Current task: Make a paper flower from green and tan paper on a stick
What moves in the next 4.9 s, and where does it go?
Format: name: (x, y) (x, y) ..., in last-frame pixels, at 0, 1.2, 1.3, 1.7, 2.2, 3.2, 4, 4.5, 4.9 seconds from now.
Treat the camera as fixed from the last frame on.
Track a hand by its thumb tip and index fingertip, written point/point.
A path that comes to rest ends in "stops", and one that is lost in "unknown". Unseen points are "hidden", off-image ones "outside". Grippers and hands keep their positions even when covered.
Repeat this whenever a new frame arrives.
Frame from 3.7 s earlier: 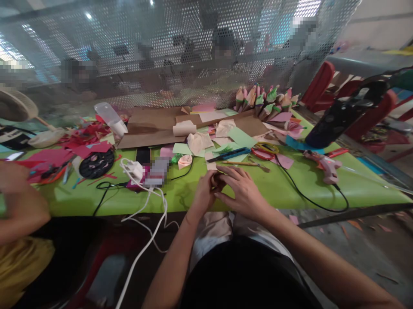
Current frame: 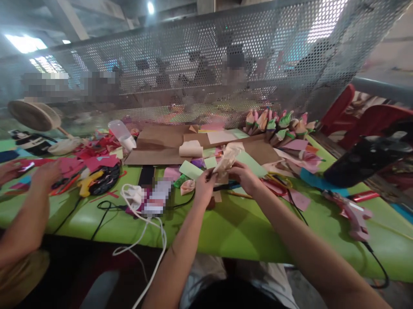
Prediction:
crumpled tan paper: (226, 160) (223, 176) (222, 176) (222, 172) (223, 175) (235, 174) (225, 171) (223, 181) (240, 179)
left hand: (217, 173)/(218, 169) (213, 181)/(218, 179) (212, 181)/(218, 180) (219, 176)/(218, 171) (216, 178)/(218, 177) (232, 182)/(231, 189) (219, 176)/(218, 182) (225, 178)/(223, 188) (207, 169)/(203, 185)
right hand: (227, 171)/(226, 166) (223, 174)/(223, 176) (224, 173)/(223, 176) (228, 170)/(225, 171) (224, 176)/(223, 176) (232, 170)/(227, 169) (221, 173)/(221, 172) (223, 186)/(222, 192) (243, 169)/(252, 183)

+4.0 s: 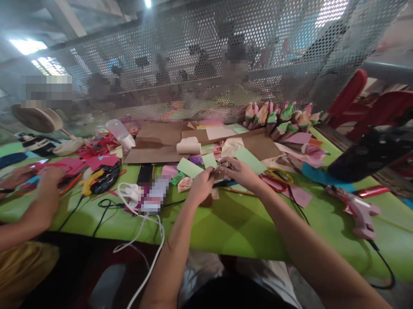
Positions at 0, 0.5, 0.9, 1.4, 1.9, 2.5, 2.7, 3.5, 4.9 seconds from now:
brown paper cone: (206, 201) (206, 201) (206, 201) (206, 201) (206, 201) (204, 200) (201, 188) (214, 188) (207, 185)
crumpled tan paper: (221, 167) (219, 178) (236, 175) (231, 162) (233, 169) (243, 165) (235, 162) (221, 184) (212, 185)
small tan paper scrap: hidden hidden (202, 183) (197, 175) (193, 169) stops
left hand: (216, 173)/(214, 179) (219, 175)/(218, 185) (199, 167)/(198, 182) (199, 157)/(202, 161) (213, 159)/(213, 150) (206, 206)/(204, 196) (209, 195)/(204, 186) (222, 196)/(220, 186) (219, 193)/(215, 182)
right hand: (217, 170)/(217, 169) (218, 183)/(217, 189) (235, 166)/(246, 180) (225, 162)/(225, 163) (233, 151)/(235, 165) (245, 145)/(247, 167) (239, 151)/(237, 162) (221, 184)/(216, 183) (220, 186)/(213, 185)

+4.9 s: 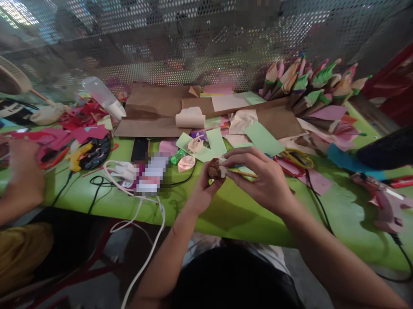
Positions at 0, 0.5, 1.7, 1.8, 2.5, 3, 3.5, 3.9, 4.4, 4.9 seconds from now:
crumpled tan paper: (219, 169) (220, 169) (211, 170) (211, 169) (209, 169) (210, 172) stops
left hand: (226, 177)/(220, 163) (226, 179)/(223, 167) (220, 177)/(217, 168) (221, 176)/(217, 167) (219, 178)/(215, 168) (221, 180)/(217, 165) (222, 179)/(217, 171) stops
right hand: (229, 170)/(221, 169) (226, 169)/(222, 171) (219, 179)/(214, 175) (221, 177)/(214, 172) (219, 180)/(207, 173) (218, 180)/(212, 172) (221, 180)/(217, 178) (222, 181)/(216, 178) (217, 182)/(210, 176) (219, 180)/(212, 174)

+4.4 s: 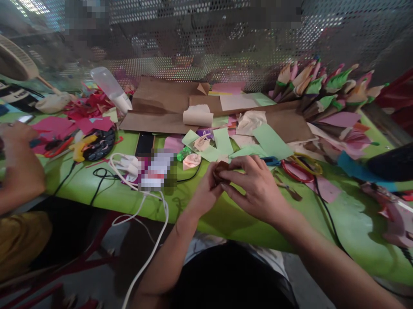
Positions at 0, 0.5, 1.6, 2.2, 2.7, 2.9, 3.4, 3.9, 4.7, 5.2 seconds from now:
brown paper cone: (220, 172) (219, 171) (219, 170) (219, 171) (218, 169) (219, 169) (218, 169) (221, 171) (214, 164) (205, 161)
crumpled tan paper: (219, 173) (217, 173) (218, 172) hidden hidden hidden (216, 171) hidden hidden (205, 161)
left hand: (233, 183)/(226, 170) (229, 181)/(225, 170) (229, 179)/(223, 168) (229, 180)/(223, 170) (230, 178)/(222, 169) (231, 179)/(222, 167) (230, 178)/(222, 165) (230, 182)/(224, 168) (224, 178)/(215, 162) (219, 166)/(208, 156)
right hand: (225, 181)/(217, 175) (227, 179)/(220, 173) (229, 178)/(223, 170) (224, 182)/(218, 175) (225, 180)/(218, 171) (226, 178)/(220, 168) (227, 178)/(222, 170) (225, 181)/(222, 175) (219, 177)/(215, 170) (275, 146)/(265, 140)

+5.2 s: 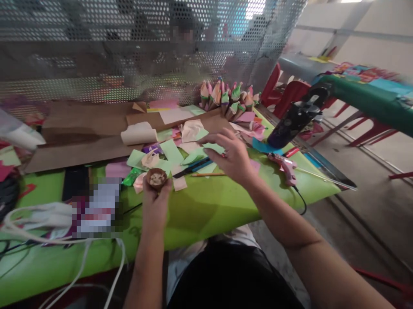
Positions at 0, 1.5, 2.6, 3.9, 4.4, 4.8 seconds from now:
brown paper cone: (156, 179) (158, 185) (158, 185) (166, 186) (157, 188) (158, 188)
crumpled tan paper: (156, 179) (158, 186) (158, 186) (166, 187) (157, 189) (158, 189)
green paper swirl: (194, 156) (174, 173) (173, 174) (177, 173) (170, 176) (172, 178)
left hand: (170, 179)/(159, 174) (179, 183)/(168, 177) (178, 183)/(167, 176) (182, 184)/(171, 179) (176, 182)/(163, 179) (179, 182)/(166, 180)
right hand: (204, 149)/(197, 147) (181, 185)/(180, 181) (180, 181)/(182, 178) (184, 179)/(176, 171) (182, 181)/(174, 174) (180, 184)/(174, 176)

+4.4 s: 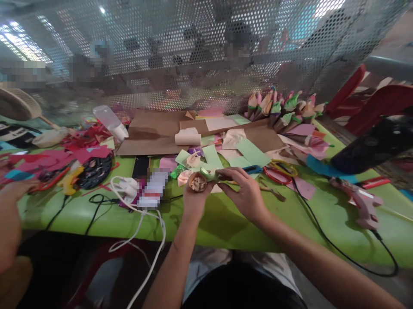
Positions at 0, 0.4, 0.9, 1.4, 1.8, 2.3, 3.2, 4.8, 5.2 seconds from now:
brown paper cone: (197, 183) (199, 183) (204, 184) (210, 184) (213, 181) (217, 183) (212, 183) (212, 190) (211, 188)
crumpled tan paper: (197, 184) (199, 184) (204, 185) (210, 184) (212, 181) hidden hidden hidden hidden
green paper swirl: (210, 175) (212, 177) (219, 177) (225, 175) (229, 173) (228, 175) (226, 179) (220, 190) (220, 188)
left hand: (215, 182)/(203, 176) (218, 183)/(206, 178) (221, 185)/(209, 181) (221, 187)/(213, 183) (221, 186)/(213, 179) (229, 190)/(219, 180) (220, 187)/(217, 179) (213, 187)/(219, 177) (220, 191)/(222, 179)
right hand: (220, 183)/(215, 174) (219, 184)/(215, 176) (217, 187)/(218, 175) (222, 181)/(225, 175) (226, 179)/(231, 173) (224, 180)/(231, 177) (221, 185)/(224, 183) (215, 198)/(209, 179) (218, 195)/(213, 179)

